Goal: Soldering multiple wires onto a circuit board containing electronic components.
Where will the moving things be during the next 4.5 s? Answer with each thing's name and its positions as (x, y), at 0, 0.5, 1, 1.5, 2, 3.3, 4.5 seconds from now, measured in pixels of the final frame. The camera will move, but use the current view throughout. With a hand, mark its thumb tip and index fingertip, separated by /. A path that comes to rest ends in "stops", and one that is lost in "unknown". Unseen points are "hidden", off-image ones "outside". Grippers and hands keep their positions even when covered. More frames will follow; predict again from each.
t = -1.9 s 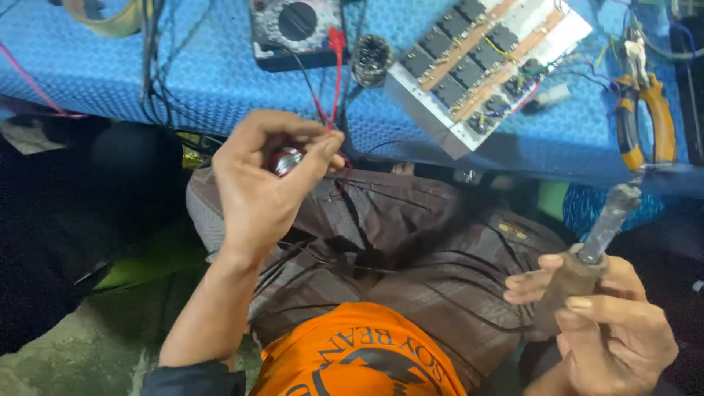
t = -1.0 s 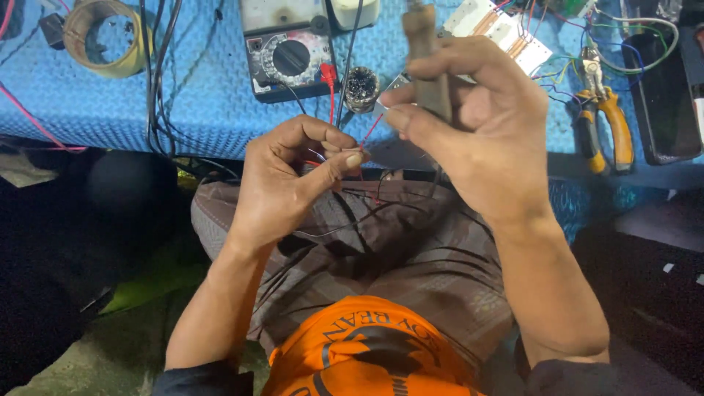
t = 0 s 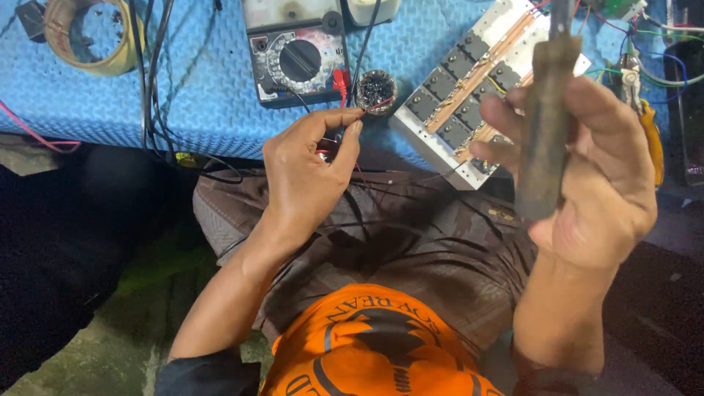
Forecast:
wooden-handled soldering iron: (554, 68) (582, 143) (504, 144) (449, 155) (409, 168) (404, 160) (399, 156)
thin red wire: (366, 111) (365, 99) (370, 90) (372, 88) (373, 92) stops
red spool of solder: (323, 154) (316, 137) hidden hidden hidden hidden hidden
left hand: (353, 124)/(358, 117) (352, 114)/(355, 104) (360, 97)/(362, 92) (353, 86)/(352, 104) (346, 88)/(336, 110) stops
right hand: (549, 148)/(571, 88) (559, 227)/(616, 166) (509, 186)/(524, 138) (450, 187)/(465, 155) (402, 197)/(418, 174) (399, 187)/(412, 163) (392, 185)/(407, 158)

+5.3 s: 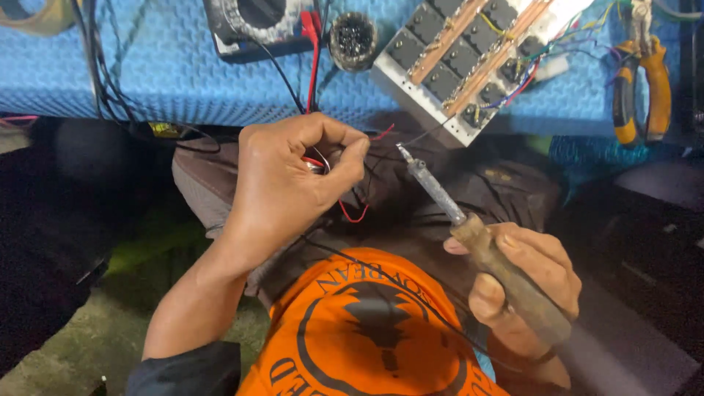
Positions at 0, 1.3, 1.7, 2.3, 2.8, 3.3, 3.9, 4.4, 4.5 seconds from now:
wooden-handled soldering iron: (475, 236) (480, 265) (479, 264) (484, 265) (471, 265) (466, 262) (473, 263) (480, 269) (481, 267)
thin red wire: (377, 137) (404, 173) (409, 173) (414, 172) stops
red spool of solder: (313, 165) (332, 198) (335, 200) (338, 199) (340, 199) (341, 196) (340, 196) (344, 205) (345, 205)
left hand: (362, 142)/(359, 154) (381, 181)/(380, 193) (384, 185)/(383, 195) (391, 182)/(390, 193) (393, 179)/(389, 196) (391, 177)/(392, 190) (391, 177)/(391, 187) (392, 182)/(392, 196) (393, 182)/(392, 195)
right hand: (486, 278)/(507, 249) (489, 302)/(505, 275) (486, 302)/(499, 272) (489, 308)/(507, 282) (471, 296)/(487, 284) (463, 296)/(478, 283) (474, 301)/(492, 285) (490, 311)/(508, 282) (491, 310)/(512, 283)

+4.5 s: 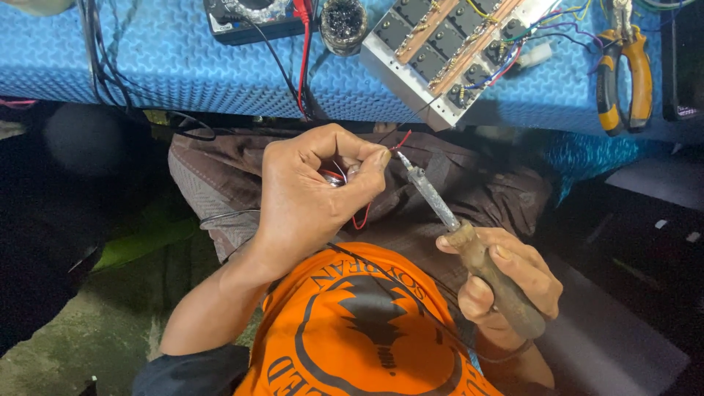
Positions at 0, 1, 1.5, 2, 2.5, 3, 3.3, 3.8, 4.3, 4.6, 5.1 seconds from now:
wooden-handled soldering iron: (465, 242) (460, 239) (452, 239) (456, 239) (456, 239) (456, 239) (480, 252) (488, 254) (480, 267) stops
thin red wire: (400, 144) (404, 142) (402, 141) (402, 142) (407, 144) (407, 141) (399, 143) (404, 153) (411, 171) stops
red spool of solder: (332, 178) (335, 180) (334, 185) (335, 184) (338, 186) (339, 187) (334, 180) (340, 196) hidden hidden hidden
left hand: (379, 157)/(379, 169) (384, 158)/(382, 165) (382, 159)/(382, 159) (383, 158)/(383, 160) (386, 160)/(386, 160) (386, 158)/(386, 162) (381, 157)/(377, 169) (385, 164)/(383, 164) (393, 187)/(386, 191) (389, 189)/(384, 188) (393, 185)/(389, 196)
right hand: (475, 283)/(495, 257) (466, 273)/(485, 253) (459, 276)/(476, 257) (464, 271)/(482, 256) (464, 272)/(482, 256) (465, 270)/(482, 257) (477, 281)/(507, 274) (497, 297)/(519, 268) (495, 316)/(513, 281) (493, 315)/(512, 279) (490, 311)/(510, 283)

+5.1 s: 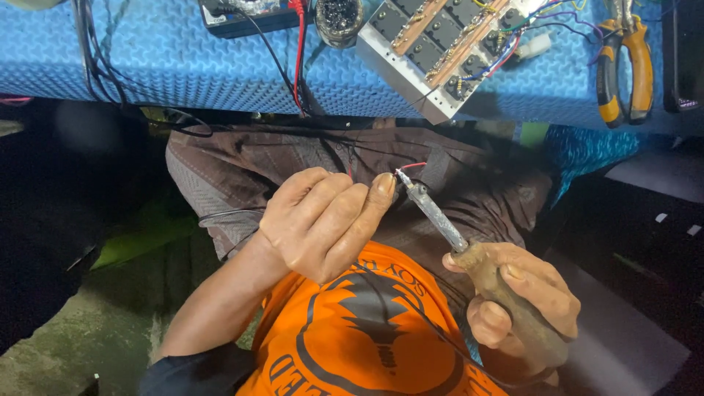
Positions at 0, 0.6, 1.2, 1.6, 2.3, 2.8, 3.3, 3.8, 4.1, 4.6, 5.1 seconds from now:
wooden-handled soldering iron: (475, 262) (478, 267) (547, 197) (492, 176) (526, 192) (470, 179) (502, 210) (458, 200) (454, 203) (462, 218) (454, 222)
thin red wire: (408, 166) (411, 172) (405, 178) (429, 199) (426, 196) (429, 217) (402, 221) (431, 235) (429, 240) (432, 253) (424, 253)
red spool of solder: hidden hidden hidden hidden hidden hidden (335, 190) (374, 232) (371, 238) (367, 248) (353, 245)
left hand: (389, 179)/(384, 189) (388, 190)/(386, 192) (382, 185)/(374, 195) (407, 206)/(396, 209) (401, 193)/(401, 194) (406, 208)/(404, 212) (330, 161)/(350, 144) (398, 231)/(407, 209) (403, 235)/(413, 210) (397, 237)/(410, 233) (394, 240)/(396, 238)
right hand: (488, 305)/(508, 276) (493, 311)/(514, 283) (498, 249)/(530, 236) (446, 217)/(490, 230) (480, 243)/(520, 246) (421, 219)/(471, 224) (448, 238)/(500, 255) (423, 232)/(452, 238) (417, 238)/(447, 237) (428, 249)/(451, 262) (414, 243)/(434, 263)

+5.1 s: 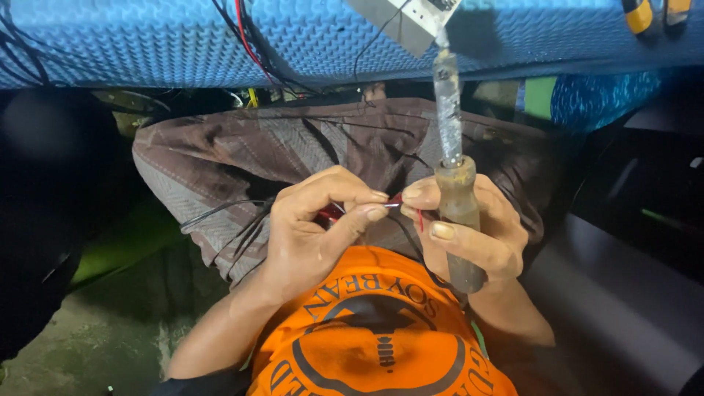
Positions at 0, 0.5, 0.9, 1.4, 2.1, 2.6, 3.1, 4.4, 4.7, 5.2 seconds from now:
wooden-handled soldering iron: (454, 173) (468, 166) (455, 175) (436, 206) (440, 206) (437, 206) (525, 234) (487, 251) stops
thin red wire: (419, 218) (394, 194) (378, 164) (393, 198) (400, 205) (402, 206) (386, 183) (391, 196) stops
red spool of solder: (329, 217) (346, 252) (340, 246) (337, 239) (338, 243) (343, 239) (328, 222) (324, 230) stops
left hand: (380, 206)/(383, 203) (387, 245)/(396, 247) (385, 242)/(388, 246) (376, 228)/(386, 224) (387, 235)/(390, 232) (387, 230)/(391, 229) (374, 205)/(373, 208) (373, 218)/(374, 223) stops
right hand: (407, 208)/(432, 228) (404, 208)/(438, 221) (397, 209)/(432, 232) (404, 241)/(425, 265) (410, 242)/(424, 259) (409, 247)/(419, 257) (516, 297)/(557, 277) (531, 286)/(516, 244) stops

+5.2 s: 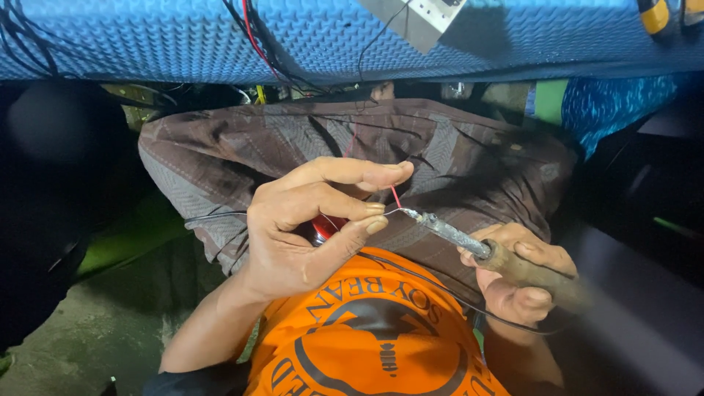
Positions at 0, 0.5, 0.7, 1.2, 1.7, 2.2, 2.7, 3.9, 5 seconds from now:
wooden-handled soldering iron: (492, 255) (494, 255) (493, 256) (502, 258) (493, 255) (493, 256) (547, 202) (598, 274) (666, 94)
thin red wire: (395, 195) (398, 196) (397, 196) (398, 196) (399, 197) (400, 197) (432, 200) (510, 313) (438, 25)
red spool of solder: (327, 228) (330, 227) (330, 228) (331, 229) (333, 229) (335, 230) (355, 234) hidden hidden
left hand: (378, 216)/(375, 220) (380, 214)/(381, 220) (381, 216)/(381, 219) (381, 216)/(382, 221) (387, 217)/(386, 219) (390, 217)/(388, 221) (410, 229)/(405, 236) (488, 319)/(494, 304) outside
right hand: (538, 293)/(523, 248) (540, 294)/(522, 249) (538, 294)/(522, 248) (551, 295)/(532, 252) (540, 293)/(523, 248) (540, 295)/(523, 249) (571, 256)/(534, 219) (517, 306)/(625, 331) (660, 164)/outside

